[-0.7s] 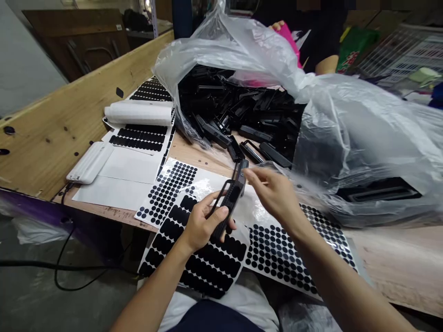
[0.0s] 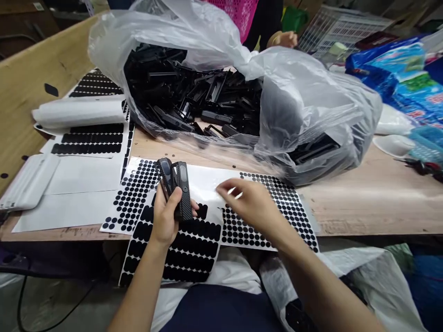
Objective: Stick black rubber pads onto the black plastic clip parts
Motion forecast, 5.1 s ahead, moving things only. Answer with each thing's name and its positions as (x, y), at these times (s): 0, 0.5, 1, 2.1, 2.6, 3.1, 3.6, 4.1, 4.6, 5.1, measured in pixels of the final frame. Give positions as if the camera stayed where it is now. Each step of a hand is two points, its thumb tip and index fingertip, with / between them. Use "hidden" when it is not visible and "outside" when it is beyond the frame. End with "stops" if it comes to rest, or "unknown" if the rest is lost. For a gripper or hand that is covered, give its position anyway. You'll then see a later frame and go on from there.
black plastic clip: (167, 182) (168, 185) (169, 185) (168, 184) (154, 183) (152, 185) (160, 185) stops
black plastic clip: (182, 191) (183, 193) (184, 194) (182, 193) (171, 198) (165, 197) (173, 198) (175, 201) stops
left hand: (183, 185)/(179, 181) (180, 185)/(177, 182) (179, 188)/(179, 182) (177, 188)/(178, 183) (159, 194)/(166, 184) (155, 193)/(164, 190) (168, 191)/(171, 186) (169, 195)/(175, 189) stops
right hand: (218, 192)/(215, 193) (238, 179)/(244, 182) (181, 190)/(192, 197) (207, 208)/(208, 211) (204, 220)/(204, 206) (187, 223)/(180, 208) (190, 211)/(193, 215) (179, 179)/(185, 181) stops

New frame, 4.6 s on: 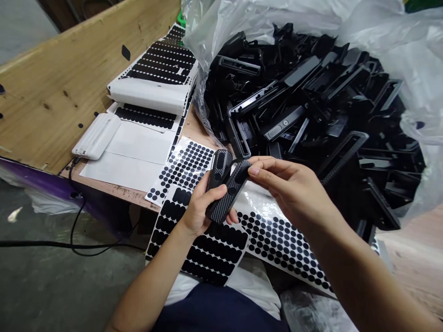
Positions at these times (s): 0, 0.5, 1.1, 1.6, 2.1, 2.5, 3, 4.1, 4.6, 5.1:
black plastic clip: (219, 172) (218, 172) (217, 172) (212, 167) (207, 167) (214, 167) (206, 167) (206, 165) (210, 165) (209, 167)
black plastic clip: (228, 192) (229, 193) (229, 193) (223, 186) (219, 179) (222, 180) (215, 179) (213, 170) (219, 166) (218, 168)
black plastic clip: hidden hidden hidden (289, 173) (269, 178) (252, 183) (252, 183) (222, 185) (228, 188) (228, 190)
left hand: (228, 183)/(227, 178) (229, 183)/(227, 179) (229, 184)/(227, 178) (222, 176)/(224, 173) (223, 175)/(221, 172) (220, 176)/(228, 176) (215, 175)/(220, 175) (218, 172)/(219, 171) (224, 175)/(221, 171) (228, 178)/(219, 170)
right hand: (247, 169)/(248, 173) (244, 168)/(246, 173) (246, 170)/(247, 162) (271, 159)/(276, 158) (293, 164)/(291, 160) (266, 178)/(257, 174) (249, 189)/(246, 187) (245, 208)/(246, 212) (242, 200)/(247, 208) (232, 191)/(237, 195)

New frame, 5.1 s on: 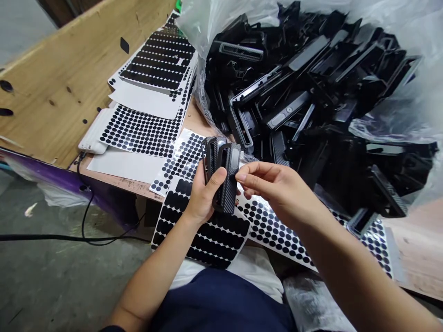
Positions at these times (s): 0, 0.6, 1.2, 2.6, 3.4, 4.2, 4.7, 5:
black plastic clip: (209, 157) (210, 157) (210, 156) (215, 159) (259, 178) hidden hidden hidden
black plastic clip: (218, 157) (219, 157) (218, 158) (223, 160) (263, 190) hidden hidden hidden
black plastic clip: (228, 178) (229, 180) (223, 177) (227, 184) (274, 199) hidden hidden hidden
white woven sack: (315, 304) (315, 304) (315, 304) (315, 304) (315, 304) (315, 304) outside outside
oblong black rubber pad: hidden hidden (246, 193) (238, 163) hidden hidden hidden hidden
left hand: (228, 165)/(220, 160) (227, 165)/(220, 162) (215, 160)/(223, 164) (227, 167)/(225, 166) (239, 167)/(224, 147) (253, 167)/(251, 161) (257, 173)/(250, 163) (255, 173)/(249, 164)
right hand: (232, 177)/(237, 182) (232, 174)/(239, 177) (248, 186)/(249, 190) (243, 158)/(245, 161) (273, 171)/(271, 147) outside (377, 291)/(378, 290) unknown

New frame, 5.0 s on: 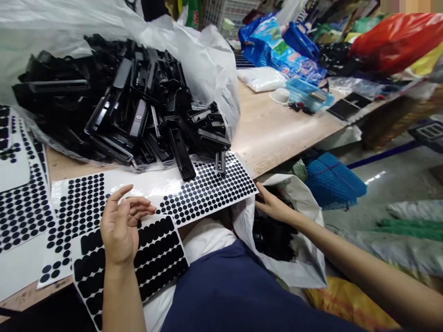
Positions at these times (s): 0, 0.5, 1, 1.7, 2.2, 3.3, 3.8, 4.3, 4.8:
black plastic clip: (221, 163) (207, 155) (124, 203) (102, 213) (101, 215) (120, 211) (120, 210) stops
black plastic clip: hidden hidden hidden (114, 130) (157, 176) hidden hidden hidden hidden
white woven sack: (265, 229) (239, 230) stops
left hand: (129, 195)/(131, 186) (135, 197)/(139, 191) (129, 203)/(146, 194) (90, 210)/(121, 188) (87, 211)/(118, 209) (110, 212)/(130, 204) (112, 211)/(130, 202) (112, 212)/(130, 199) (114, 209)/(134, 201)

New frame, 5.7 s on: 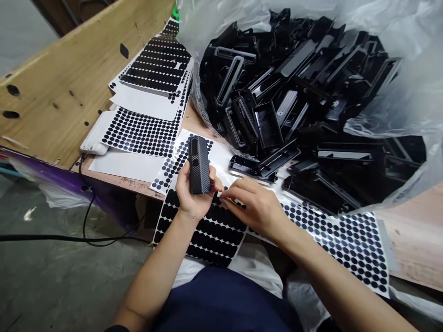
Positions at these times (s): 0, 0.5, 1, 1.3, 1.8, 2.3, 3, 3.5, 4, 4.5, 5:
black plastic clip: (199, 165) (233, 180) (233, 178) (233, 178) (233, 179) (236, 182) (225, 170) (215, 158) stops
black plastic clip: (251, 170) (251, 170) (251, 170) (251, 170) (251, 170) (251, 170) (273, 174) (225, 174) (226, 173) stops
left hand: (188, 154)/(207, 174) (227, 177)/(234, 194) (226, 177)/(233, 195) (226, 177)/(233, 194) (228, 178)/(234, 195) (235, 181)/(240, 195) (228, 176)/(234, 172) (224, 166)/(229, 165) (220, 168)/(222, 163) (225, 169)/(222, 162) (226, 170)/(223, 162)
right hand: (222, 198)/(219, 203) (256, 153)/(257, 159) (253, 154)/(253, 158) (250, 154)/(252, 158) (250, 156)/(251, 158) (251, 154)/(245, 148) (282, 168)/(274, 149) (251, 182)/(250, 184) (244, 191)/(251, 196) (229, 169)/(235, 178) (224, 172)/(235, 180)

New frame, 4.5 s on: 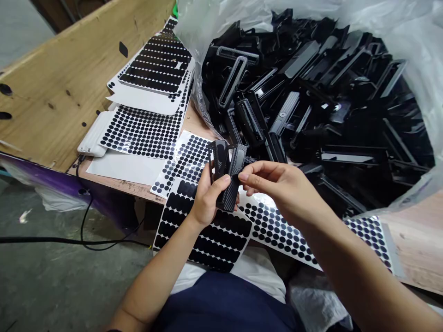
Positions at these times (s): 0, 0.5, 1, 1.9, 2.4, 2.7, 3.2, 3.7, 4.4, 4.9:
left hand: (231, 173)/(226, 165) (232, 174)/(227, 165) (227, 171)/(228, 168) (235, 176)/(234, 169) (235, 176)/(234, 169) (235, 176)/(233, 170) (235, 175)/(234, 169) (235, 176)/(234, 170) (236, 177)/(235, 172) (238, 172)/(232, 164)
right hand: (236, 175)/(241, 182) (231, 177)/(241, 184) (254, 203)/(254, 207) (260, 155)/(257, 157) (256, 157)/(256, 162) (256, 156)/(255, 162) (255, 157)/(258, 164) (253, 157)/(254, 160) (255, 161)/(256, 147) (288, 155)/(294, 155)

